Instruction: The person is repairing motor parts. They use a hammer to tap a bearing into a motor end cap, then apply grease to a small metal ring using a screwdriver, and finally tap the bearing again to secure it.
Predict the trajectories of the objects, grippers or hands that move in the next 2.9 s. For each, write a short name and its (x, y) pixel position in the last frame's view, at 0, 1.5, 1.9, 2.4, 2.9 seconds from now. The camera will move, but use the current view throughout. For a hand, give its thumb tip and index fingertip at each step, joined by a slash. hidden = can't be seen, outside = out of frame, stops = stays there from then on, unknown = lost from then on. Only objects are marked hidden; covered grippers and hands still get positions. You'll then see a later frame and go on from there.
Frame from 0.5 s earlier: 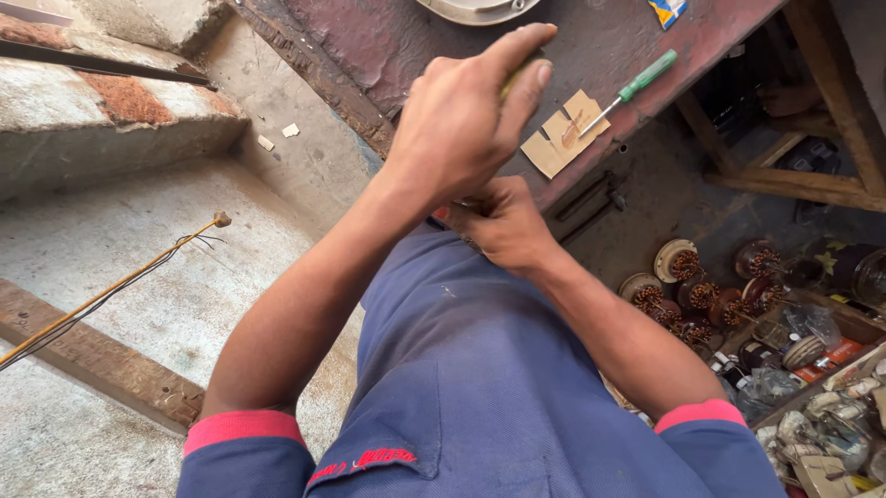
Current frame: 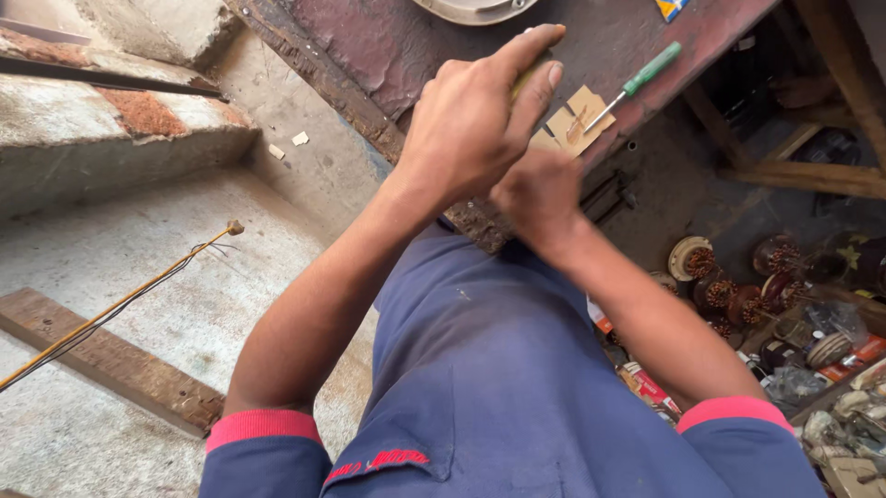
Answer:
yellowish metal hand tool: (523, 80) hidden (522, 88) (518, 97) (500, 84)
left hand: (553, 78)/(555, 32) (553, 43)/(550, 15) (542, 89)/(543, 39) (536, 107)/(537, 49) (516, 92)/(515, 39)
right hand: (477, 190)/(487, 198) (472, 184)/(470, 181) (493, 195)/(496, 206) (487, 190)/(495, 201) (456, 208)/(455, 199)

